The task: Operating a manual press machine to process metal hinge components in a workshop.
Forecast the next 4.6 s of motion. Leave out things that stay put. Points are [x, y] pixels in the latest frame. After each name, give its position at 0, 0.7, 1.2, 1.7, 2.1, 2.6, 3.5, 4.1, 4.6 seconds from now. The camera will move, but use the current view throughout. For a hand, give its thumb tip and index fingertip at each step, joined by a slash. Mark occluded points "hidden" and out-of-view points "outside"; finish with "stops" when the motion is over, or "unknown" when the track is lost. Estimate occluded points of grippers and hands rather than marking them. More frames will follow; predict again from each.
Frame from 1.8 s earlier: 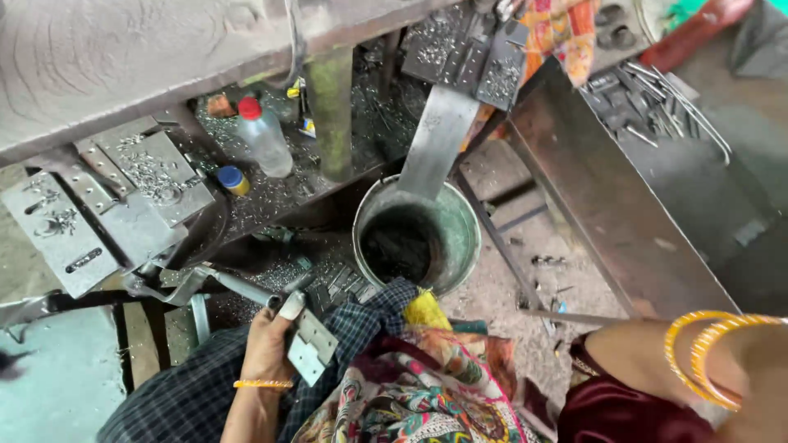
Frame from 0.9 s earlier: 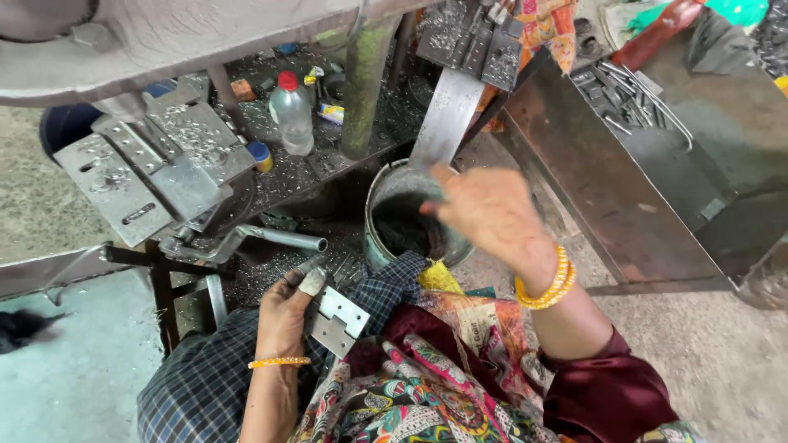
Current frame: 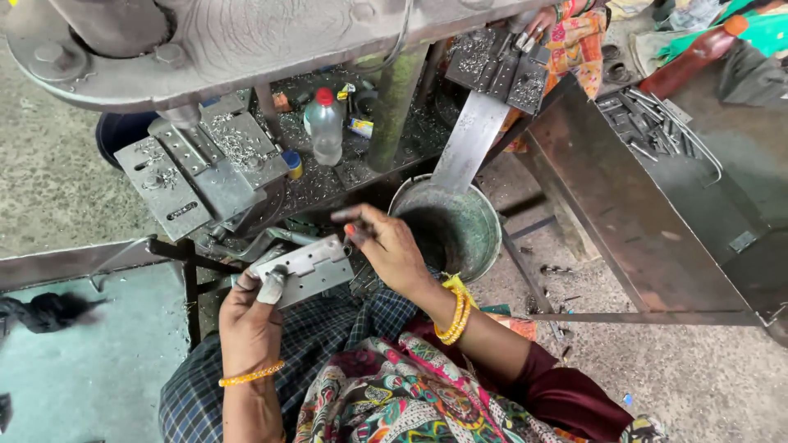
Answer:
bent metal press lever: [286, 235] [291, 236] [301, 240] [306, 246] [303, 243] [300, 249] [288, 246] [279, 251] [285, 241]
steel hinge: [305, 271] [236, 183] [242, 188] [220, 178] [211, 158] [202, 149] [194, 156] [186, 161] [191, 147]
steel hinge: [191, 148] [191, 148] [191, 148] [174, 150] [163, 134] hidden hidden hidden hidden
left hand: [279, 278]/[277, 262] [246, 212]/[239, 195] [253, 206]/[247, 207] [234, 202]/[235, 205] [223, 194]/[228, 200] [211, 182]/[212, 181] [207, 197]/[202, 188] [196, 194]/[194, 191] [203, 183]/[197, 175]
right hand: [343, 232]/[330, 223] [328, 251]/[327, 230] [332, 251]/[334, 241] [331, 267]/[342, 255] [330, 266]/[341, 254] [327, 271]/[336, 260] [324, 258]/[330, 257] [310, 249]/[315, 247] [319, 253]/[322, 244]

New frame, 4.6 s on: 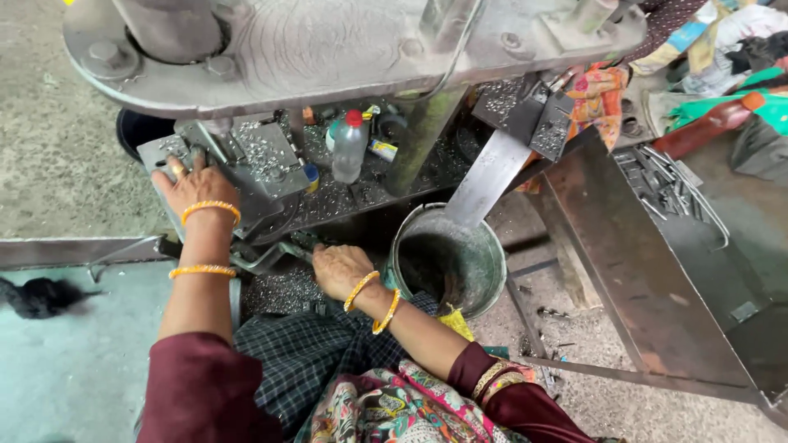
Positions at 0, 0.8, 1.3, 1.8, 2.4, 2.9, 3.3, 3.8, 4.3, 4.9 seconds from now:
bent metal press lever: [292, 250] [299, 257] [293, 253] [309, 267] [310, 271] [315, 277] [308, 263] [308, 267] [315, 275] [312, 267]
steel hinge: [212, 145] [201, 141] [213, 160] [219, 159] [214, 151] [214, 148] [251, 231] [239, 206] [237, 203] [227, 198]
left hand: [218, 182]/[213, 173] [218, 165]/[211, 148] [226, 179]/[220, 161] [224, 172]/[221, 156] [227, 170]/[223, 157] [228, 170]/[224, 153] [266, 238]/[245, 217] [261, 210]/[256, 209] [260, 209]/[252, 205] [245, 213]/[247, 211]
right hand: [324, 266]/[328, 257] [330, 278]/[337, 259] [315, 272]/[327, 251] [334, 288]/[346, 275] [333, 291]/[343, 275] [336, 297]/[347, 285] [322, 278]/[336, 263] [322, 284]/[338, 268] [331, 293]/[346, 278] [334, 283]/[346, 274]

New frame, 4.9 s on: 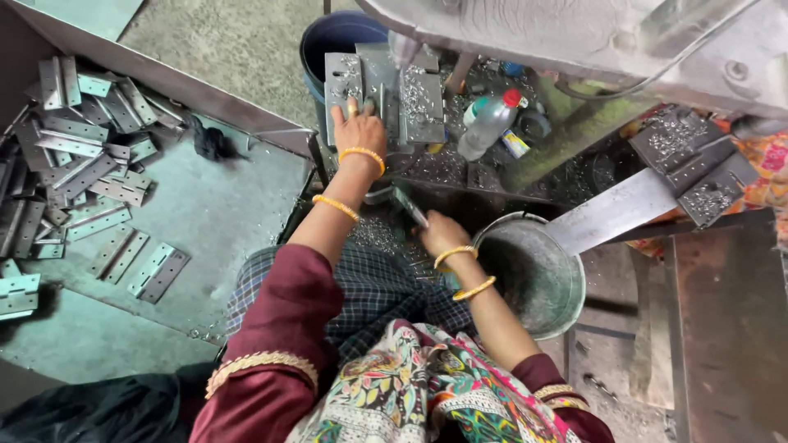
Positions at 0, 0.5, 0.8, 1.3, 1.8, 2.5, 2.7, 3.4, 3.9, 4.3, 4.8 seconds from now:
bent metal press lever: [406, 203] [406, 198] [405, 206] [408, 212] [413, 148] [413, 148] [413, 148] [419, 156] [417, 143] stops
steel hinge: [380, 101] [382, 84] [382, 86] [382, 66] stops
steel hinge: [119, 253] [119, 253] [119, 253] [119, 253] [129, 231] [144, 233] [154, 239] [167, 248] [175, 243] [174, 208] [440, 224]
left hand: [373, 130]/[374, 129] [376, 120]/[375, 121] [376, 123]/[375, 119] [332, 134]/[331, 105] [168, 242]/[132, 236] [160, 247]/[139, 249] [173, 250]/[146, 257] [172, 259]/[139, 256] [165, 250]/[152, 241] [160, 194]/[168, 194] [419, 270]/[402, 203]
right hand: [415, 228]/[428, 226] [416, 230]/[431, 227] [416, 233]/[428, 229] [427, 242]/[430, 228] [478, 236]/[475, 203] [456, 201]/[468, 157] [454, 197]/[473, 153] [432, 171]/[445, 150] [571, 233]/[581, 213] [629, 258]/[626, 253] [427, 237]/[423, 231]

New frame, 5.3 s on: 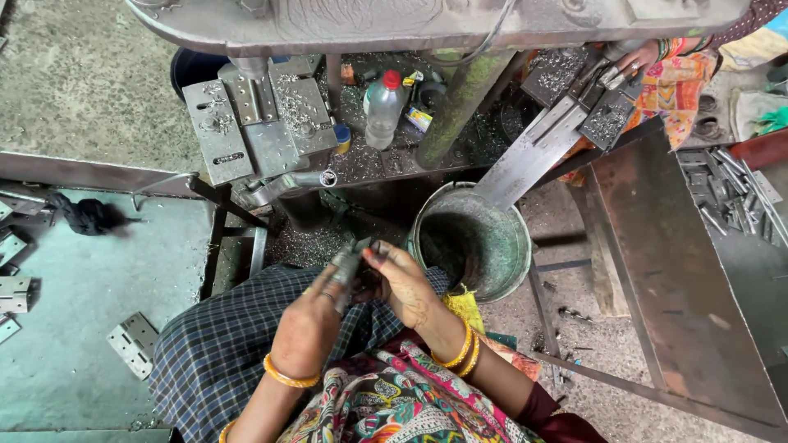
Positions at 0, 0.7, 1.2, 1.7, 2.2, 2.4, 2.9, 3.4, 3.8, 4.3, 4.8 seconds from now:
bent metal press lever: [303, 180] [303, 180] [318, 224] [328, 231] [334, 238] [330, 222] [334, 238] [334, 238] [330, 231] [316, 202] [309, 212]
steel hinge: [255, 100] [255, 100] [255, 100] [235, 96] hidden hidden hidden hidden hidden hidden hidden
steel hinge: [361, 273] [272, 209] [260, 169] [250, 143] [255, 149] [261, 136] [262, 125] [257, 123] [249, 94] [284, 162] [262, 131]
left hand: [339, 296]/[342, 273] [279, 201]/[284, 181] [297, 188]/[284, 163] [281, 168]/[270, 163] [279, 170]/[272, 160] [275, 164]/[271, 157] [271, 148]/[266, 130] [269, 149]/[265, 135] [265, 135]/[259, 118] [279, 191]/[267, 178] [258, 142]/[253, 136]
right hand: [371, 251]/[365, 248] [312, 186]/[323, 172] [352, 233]/[343, 219] [346, 257]/[359, 250] [346, 259]/[362, 250] [347, 247]/[363, 239] [348, 259]/[365, 247] [347, 257]/[361, 248] [345, 260]/[359, 253] [317, 218]/[330, 174] [320, 220]/[331, 182]

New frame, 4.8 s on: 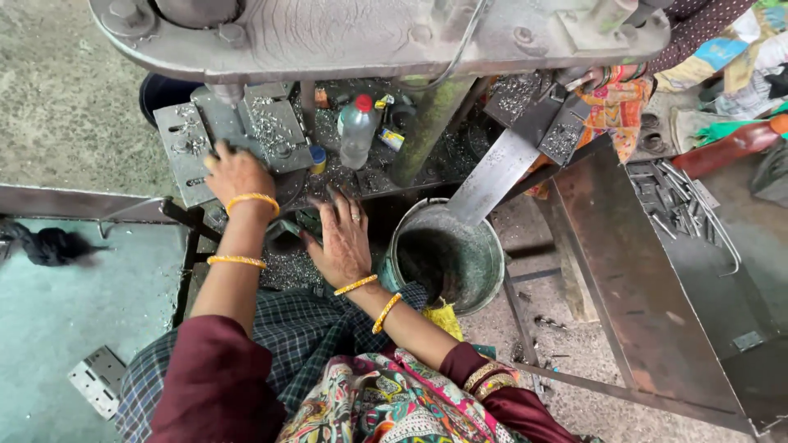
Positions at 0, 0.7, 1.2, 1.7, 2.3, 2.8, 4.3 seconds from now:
bent metal press lever: [293, 228] [297, 219] [299, 233] [301, 230] [303, 230] [303, 230] [323, 249]
steel hinge: [244, 150] [246, 150] [241, 155] [243, 151] [243, 152] [243, 150] [250, 167]
left hand: [240, 160]/[234, 155] [254, 183]/[244, 176] [254, 179]/[242, 176] [251, 178]/[242, 173] [254, 177]/[243, 172] [257, 175]/[245, 173] [260, 186]/[251, 179]
right hand: [305, 235]/[314, 197] [311, 235]/[319, 208] [310, 247]/[318, 225] [318, 252]/[324, 231] [317, 253]/[328, 235] [318, 253]/[328, 235] [334, 269]/[348, 261]

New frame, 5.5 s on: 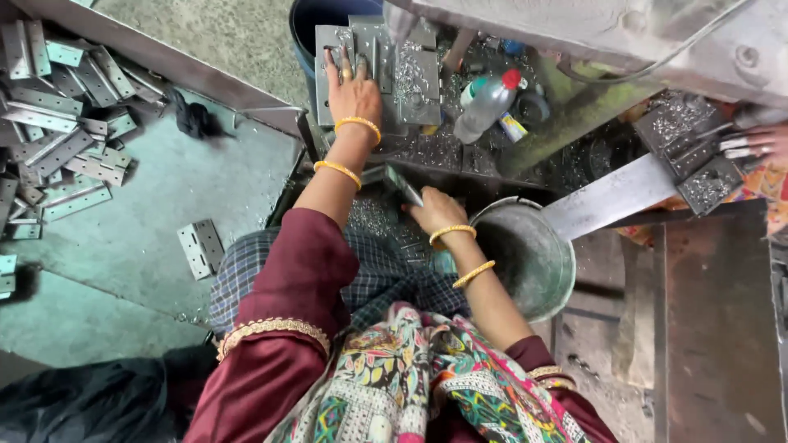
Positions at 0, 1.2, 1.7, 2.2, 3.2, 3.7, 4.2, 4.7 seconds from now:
steel hinge: [374, 62] [369, 31] [367, 44] [367, 44] [367, 44] [361, 36] [364, 20] hidden
steel hinge: [202, 249] [202, 249] [199, 230] [189, 227] [370, 114] [360, 85] [363, 67] [367, 70]
left hand: [368, 92]/[364, 87] [365, 89]/[365, 60] [223, 232]/[188, 221] [195, 236]/[178, 232] [397, 144]/[392, 125] [374, 116]/[361, 105] [369, 103]/[364, 89] [373, 98]/[367, 83]
right hand: [406, 216]/[424, 213] [405, 222]/[421, 212] [397, 197]/[417, 184] [397, 198]/[416, 182] [403, 209]/[418, 192] [398, 215]/[415, 204] [404, 219]/[420, 218] [406, 223]/[421, 223]

